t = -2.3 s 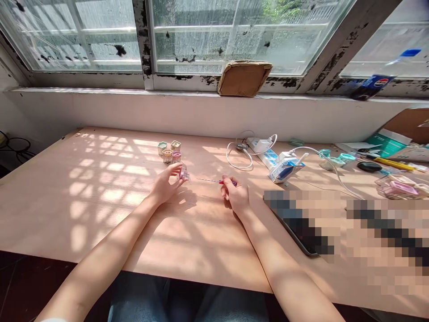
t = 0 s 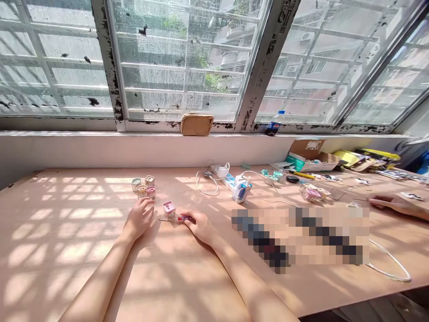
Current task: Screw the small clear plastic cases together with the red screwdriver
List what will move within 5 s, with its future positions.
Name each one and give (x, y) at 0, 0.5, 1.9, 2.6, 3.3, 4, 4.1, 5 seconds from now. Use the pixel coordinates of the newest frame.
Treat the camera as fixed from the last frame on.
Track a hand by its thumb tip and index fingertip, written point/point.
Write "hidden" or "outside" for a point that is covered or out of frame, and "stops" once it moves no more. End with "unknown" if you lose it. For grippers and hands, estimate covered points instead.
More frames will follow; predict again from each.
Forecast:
red and purple screwdriver: (182, 218) (186, 210) (189, 209) (188, 212) (186, 212) (188, 211) stops
clear case with pink insert: (170, 210) (181, 186) stops
clear case with pink insert: (151, 192) (151, 192) (169, 208) (167, 209) (167, 198) stops
beige plastic insert: (141, 191) (141, 191) (161, 204) (149, 205) (162, 206) (169, 217) (173, 222) (173, 222)
clear plastic case shell: (141, 193) hidden (160, 207) (148, 208) (160, 209) (158, 216) (156, 214) (155, 213)
left hand: (153, 208)/(156, 205) (147, 204)/(149, 193) (158, 210)/(162, 194) (158, 209)/(153, 196) (163, 214)/(157, 207) (164, 218)/(164, 210) (162, 214)/(161, 207) (160, 210)/(161, 206)
right hand: (185, 220)/(179, 215) (186, 213)/(186, 210) (191, 209)/(188, 208) (192, 208)/(189, 210) (189, 213)/(187, 211) (190, 211)/(188, 210) stops

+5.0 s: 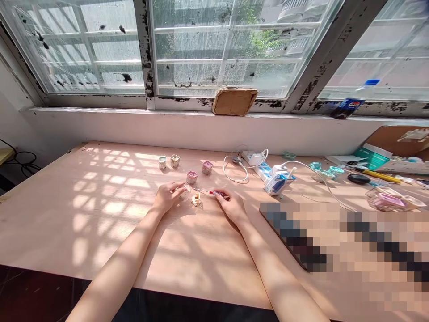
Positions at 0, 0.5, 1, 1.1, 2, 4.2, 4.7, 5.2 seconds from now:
red and purple screwdriver: (213, 192) (213, 192) (214, 191) (213, 192) (218, 196) (225, 189) (225, 189) (221, 190)
beige plastic insert: (196, 199) (196, 199) (196, 199) (196, 199) (196, 199) hidden (200, 211) (174, 186)
clear plastic case shell: (180, 189) (172, 184) (169, 178) (168, 177) (174, 185) (173, 183) (173, 183) hidden
left hand: (184, 187)/(185, 184) (177, 179)/(176, 180) (173, 177)/(168, 171) (171, 175)/(166, 168) (177, 185)/(178, 178) unknown
right hand: (215, 192)/(212, 192) (216, 192)/(213, 192) (216, 192)/(213, 192) (216, 193)/(213, 192) (220, 197)/(217, 197) (224, 190)/(223, 188) (224, 189)/(223, 188) (220, 190)/(221, 189)

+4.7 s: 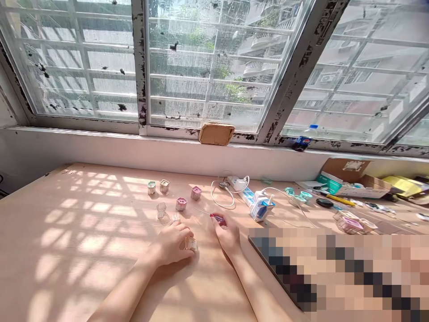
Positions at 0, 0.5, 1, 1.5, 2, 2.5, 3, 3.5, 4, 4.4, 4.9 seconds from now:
red and purple screwdriver: (214, 216) (210, 218) (197, 225) (188, 226) (188, 227) (188, 227) (188, 228) (188, 227) (190, 226) (199, 223) (205, 222)
beige plastic insert: (190, 242) (163, 214) (165, 210) (165, 210) (165, 210) (165, 209) (166, 209) (165, 209) (166, 208) (167, 210) (174, 215)
left hand: (190, 250)/(191, 242) (165, 216)/(170, 207) (164, 215)/(168, 204) (165, 215)/(169, 205) (165, 215)/(169, 204) (165, 214)/(168, 203) (165, 214)/(168, 203) (165, 214)/(169, 203) (166, 214)/(169, 203) (167, 215)/(170, 204) (173, 221)/(176, 206)
right hand: (213, 216)/(211, 215) (209, 218)/(210, 217) (197, 223)/(198, 225) (188, 224)/(189, 225) (188, 224)/(188, 226) (187, 225)/(189, 227) (187, 224)/(188, 227) (187, 224)/(188, 226) (189, 222)/(190, 225) (200, 220)/(200, 222) (208, 221)/(209, 221)

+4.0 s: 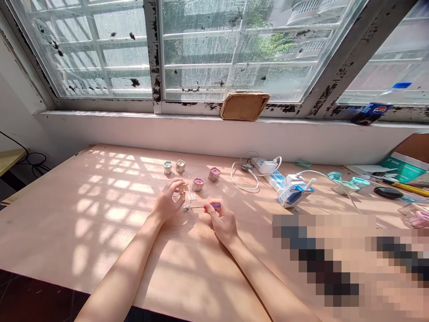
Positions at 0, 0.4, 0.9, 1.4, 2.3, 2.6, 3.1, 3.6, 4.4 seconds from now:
red and purple screwdriver: (206, 207) (217, 204) (224, 204) (222, 203) (212, 239) stops
beige plastic insert: (182, 188) (183, 189) (190, 195) (183, 193) (181, 190) (181, 189) (181, 189) (198, 201) (200, 201)
small clear plastic plate: (192, 197) (192, 197) (192, 197) (192, 197) (192, 197) (192, 197) (191, 192) (214, 198) (218, 203)
left hand: (182, 193)/(185, 183) (183, 194)/(186, 184) (189, 200)/(193, 186) (182, 198)/(187, 188) (182, 193)/(183, 184) (182, 191)/(183, 183) (183, 192)/(183, 183) (197, 204)/(203, 195) (197, 207)/(204, 196)
right hand: (207, 203)/(207, 205) (219, 201)/(218, 203) (228, 203)/(228, 203) (223, 201)/(223, 202) (217, 202)/(219, 208) (201, 197)/(202, 199) (190, 194)/(189, 191) (216, 199)/(212, 193) (220, 198)/(215, 192)

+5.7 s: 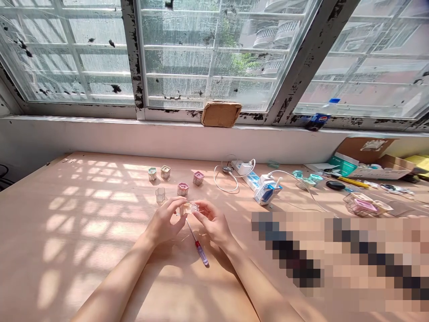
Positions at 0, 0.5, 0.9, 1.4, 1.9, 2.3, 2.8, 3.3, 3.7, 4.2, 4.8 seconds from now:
beige plastic insert: (184, 208) (185, 211) (185, 211) (185, 210) (184, 206) (184, 206) (183, 207) (184, 210) (183, 209) (184, 210) (171, 196)
small clear plastic plate: (193, 207) (192, 211) (192, 211) (190, 210) (190, 205) (188, 205) (187, 206) (188, 210) (185, 208) (185, 210) (174, 196)
left hand: (183, 213)/(189, 201) (185, 215)/(189, 208) (185, 215)/(190, 208) (184, 215)/(188, 208) (185, 211)/(184, 199) (184, 211)/(186, 200) (185, 211)/(186, 203) (183, 214)/(187, 205) (186, 214)/(187, 198) (190, 213)/(186, 201) (174, 200)/(172, 190)
right hand: (193, 211)/(192, 205) (192, 213)/(188, 205) (193, 213)/(187, 206) (191, 212)/(185, 204) (186, 218)/(190, 192) (187, 218)/(188, 193) (186, 219)/(188, 194) (191, 215)/(188, 202) (191, 216)/(184, 206) (195, 215)/(186, 210) (191, 222)/(200, 231)

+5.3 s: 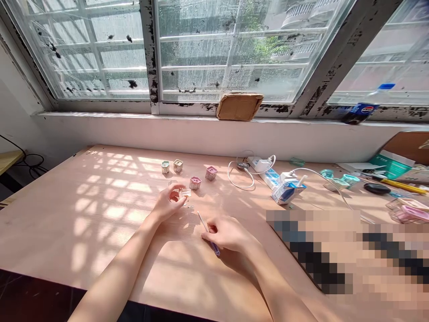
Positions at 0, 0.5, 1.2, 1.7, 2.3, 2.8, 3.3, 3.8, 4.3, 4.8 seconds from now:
red and purple screwdriver: (209, 235) (217, 220) (213, 199) (209, 202) (205, 204) (205, 204) (209, 201) (222, 199) (227, 200) (225, 201)
beige plastic insert: (184, 192) (181, 189) (177, 186) (178, 186) (179, 187) (180, 188) (180, 188) (184, 190) (197, 202) (196, 203)
small clear plastic plate: (186, 192) (184, 189) (179, 185) (180, 185) (181, 186) (182, 187) (182, 187) (186, 189) (200, 202) (199, 204)
left hand: (187, 197)/(186, 188) (183, 194)/(182, 185) (181, 190)/(178, 184) (180, 190)/(178, 183) (182, 191)/(180, 183) (183, 191)/(181, 184) (183, 191)/(182, 181) (185, 194)/(186, 183) (195, 206)/(199, 196) (195, 206)/(200, 201)
right hand: (207, 232)/(218, 237) (217, 222)/(220, 227) (214, 200)/(215, 199) (211, 201)/(210, 201) (207, 204)/(207, 204) (207, 204)/(207, 204) (209, 198)/(210, 201) (224, 194)/(224, 197) (230, 195)/(230, 198) (229, 196)/(227, 199)

